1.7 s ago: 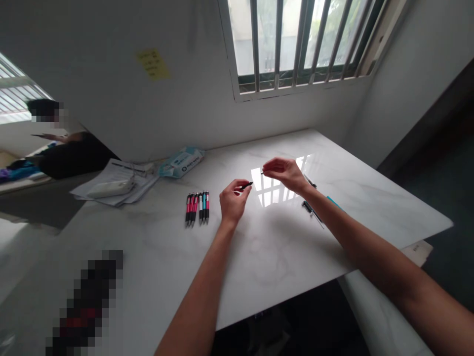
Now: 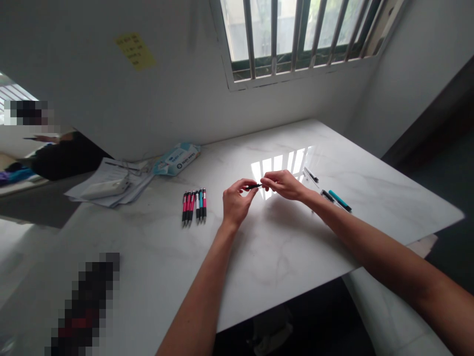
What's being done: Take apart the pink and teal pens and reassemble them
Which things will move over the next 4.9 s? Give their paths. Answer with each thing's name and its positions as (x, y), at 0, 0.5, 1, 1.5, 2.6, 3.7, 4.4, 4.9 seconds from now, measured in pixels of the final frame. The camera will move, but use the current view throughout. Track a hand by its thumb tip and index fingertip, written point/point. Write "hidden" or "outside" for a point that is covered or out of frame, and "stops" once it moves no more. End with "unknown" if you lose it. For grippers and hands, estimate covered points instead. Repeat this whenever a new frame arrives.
white pen barrel with black grip: (311, 175) (311, 175) (311, 175) (312, 175) (250, 207) (247, 210) stops
black pen top: (253, 187) (244, 182) (235, 186) (237, 188) (243, 190) hidden hidden hidden
thin ink refill: hidden hidden hidden hidden hidden hidden (306, 173) (292, 169)
left hand: (258, 187)/(257, 185) (252, 183)/(249, 180) (243, 191)/(239, 186) (246, 192)/(241, 188) (253, 196)/(250, 189) (258, 200)/(256, 193) stops
right hand: (259, 182)/(264, 189) (254, 187)/(258, 198) (313, 180)/(296, 156) (313, 179)/(299, 160) (303, 178)/(303, 166) (260, 188)/(256, 191) (313, 179)/(315, 176) unknown

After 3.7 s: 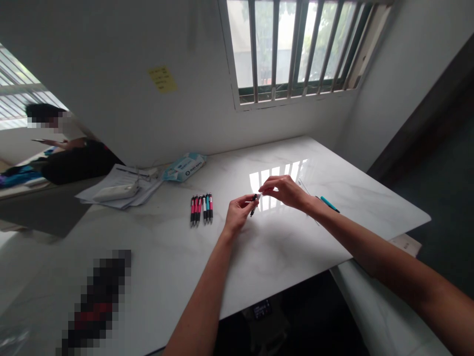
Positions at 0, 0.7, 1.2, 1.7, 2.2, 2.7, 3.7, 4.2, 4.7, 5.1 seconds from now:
white pen barrel with black grip: (254, 206) (253, 206) (252, 207) (256, 207) (256, 206) (246, 199) (251, 197) (253, 197) (256, 200) (244, 199)
black pen top: hidden hidden hidden hidden hidden hidden hidden hidden (261, 192) (275, 182)
thin ink refill: hidden (302, 181) (290, 177) (272, 171) (261, 193) (255, 186) (258, 190) (259, 193) (262, 199) (256, 193)
left hand: (261, 201)/(259, 196) (261, 200)/(258, 195) (260, 200)/(257, 196) (262, 202)/(259, 198) (262, 202)/(259, 199) (252, 198)/(250, 194) (253, 200)/(251, 196) (256, 200)/(254, 197) (262, 203)/(260, 200) (245, 200)/(247, 197)
right hand: (263, 192)/(259, 194) (308, 187)/(310, 184) unknown

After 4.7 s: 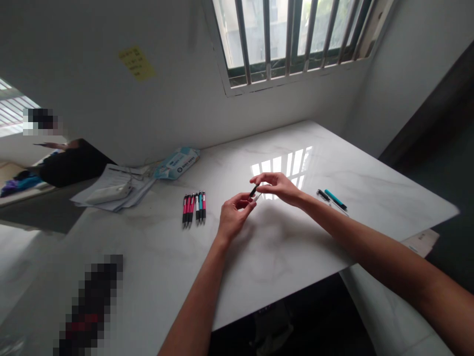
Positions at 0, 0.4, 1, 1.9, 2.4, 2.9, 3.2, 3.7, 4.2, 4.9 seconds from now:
white pen barrel with black grip: (245, 202) (232, 201) (244, 203) (243, 203) (244, 203) (245, 203) (245, 203) (244, 204) (243, 203) (238, 200)
black pen top: (254, 190) (270, 178) (261, 193) (256, 194) (257, 194) (258, 194) (258, 195) (258, 195) (257, 194) (227, 198)
thin ink refill: (256, 197) (250, 190) (252, 198) hidden hidden hidden hidden hidden hidden hidden
left hand: (257, 202)/(255, 198) (238, 198)/(241, 196) (247, 202)/(251, 199) (248, 201)/(251, 198) (248, 202)/(251, 198) (249, 202)/(252, 198) (249, 202)/(252, 198) (249, 202)/(252, 199) (247, 202)/(251, 199) (195, 205)/(200, 200)
right hand: (257, 189)/(257, 186) (264, 182)/(262, 178) (258, 198)/(256, 192) (258, 193)/(260, 193) (260, 197)/(260, 194) (259, 195)/(263, 195) (259, 195)/(262, 195) (260, 195)/(263, 194) (263, 196)/(260, 194) (258, 202)/(253, 200)

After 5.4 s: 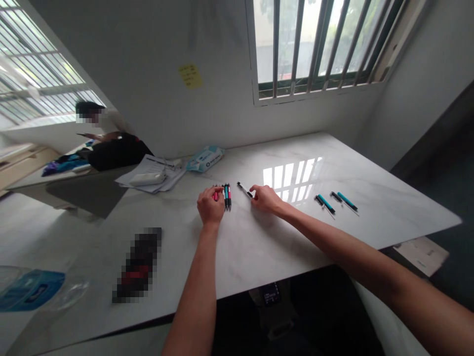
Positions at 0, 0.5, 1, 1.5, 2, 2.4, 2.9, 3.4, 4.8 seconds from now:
white pen barrel with black grip: (247, 194) (233, 199) hidden hidden hidden (237, 194) stops
black pen top: (240, 186) (230, 188) stops
black pen top: (319, 201) (319, 201) (319, 201) (319, 201) (319, 190) (274, 197) (264, 201) (259, 197) (259, 199)
left hand: (219, 193)/(224, 189) (219, 195)/(225, 190) (229, 195)/(236, 192) (241, 197)/(249, 195) (243, 197)/(250, 195) (275, 199)/(267, 198) (267, 202)/(266, 200) (261, 201)/(261, 198) (261, 201)/(265, 197)
right hand: (255, 200)/(249, 193) (238, 206)/(235, 198) (254, 205)/(243, 196) (328, 197)/(310, 185) (321, 197)/(309, 185) (279, 206)/(268, 193) (304, 192)/(298, 183) (306, 187)/(300, 184) (265, 198)/(265, 196)

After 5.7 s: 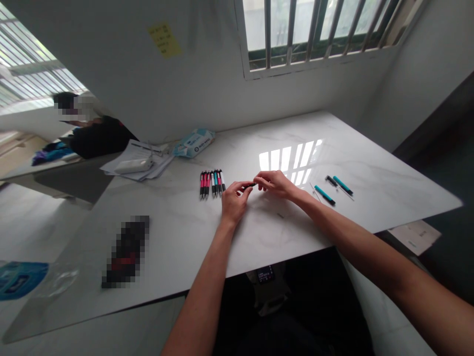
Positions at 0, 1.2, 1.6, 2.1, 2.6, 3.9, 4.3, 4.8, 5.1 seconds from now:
black pen top: (248, 185) (242, 187) (236, 185) (241, 188) (246, 185) (255, 185) hidden hidden hidden
teal pen barrel with black grip: (324, 195) (324, 195) (324, 195) (323, 194) (322, 193) (259, 197) (258, 196) (257, 200) (256, 200)
left hand: (252, 187)/(254, 183) (244, 188)/(247, 185) (242, 185)/(242, 184) (248, 190)/(247, 189) (252, 188)/(249, 179) (263, 190)/(261, 185) (263, 191)/(261, 185) (266, 194)/(264, 189) (266, 194)/(264, 189)
right hand: (254, 181)/(256, 186) (266, 216)/(267, 212) (277, 210)/(275, 215) (295, 172)/(293, 172) (323, 193)/(322, 190) (313, 189)/(313, 186) (299, 180)/(301, 178) (266, 187)/(260, 189) (266, 186)/(265, 183)

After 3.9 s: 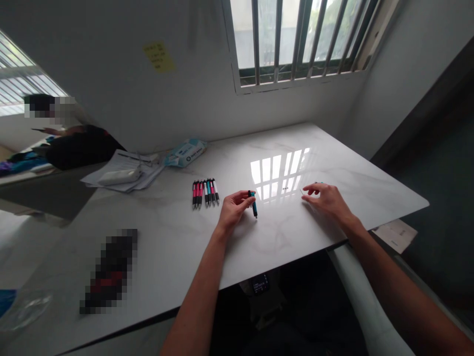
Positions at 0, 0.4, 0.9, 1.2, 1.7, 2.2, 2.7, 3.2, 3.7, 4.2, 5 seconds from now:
teal pen barrel with black grip: (254, 205) (252, 203) (253, 206) (252, 206) (253, 207) (251, 205) (251, 205) (250, 204) (251, 204) (247, 201) (236, 195)
thin ink refill: (307, 202) (307, 202) hidden hidden hidden (308, 199) (299, 187) (253, 177) (259, 176) (252, 184) (248, 186)
left hand: (257, 199)/(255, 193) (257, 199)/(255, 193) (260, 202)/(258, 197) (260, 202)/(258, 197) (261, 202)/(258, 198) (259, 200)/(256, 195) (259, 200)/(255, 195) (259, 200)/(255, 196) (258, 199)/(255, 196) (254, 195)/(251, 192) (241, 194)/(243, 189)
right hand: (304, 196)/(303, 192) (291, 188)/(292, 185) (259, 195)/(254, 197) (260, 194)/(258, 191) (264, 197)/(259, 197) (316, 205)/(318, 206) (307, 191)/(303, 190) (251, 186)/(254, 185) (253, 190)/(256, 189) (281, 187)/(278, 184) (259, 174)/(261, 174)

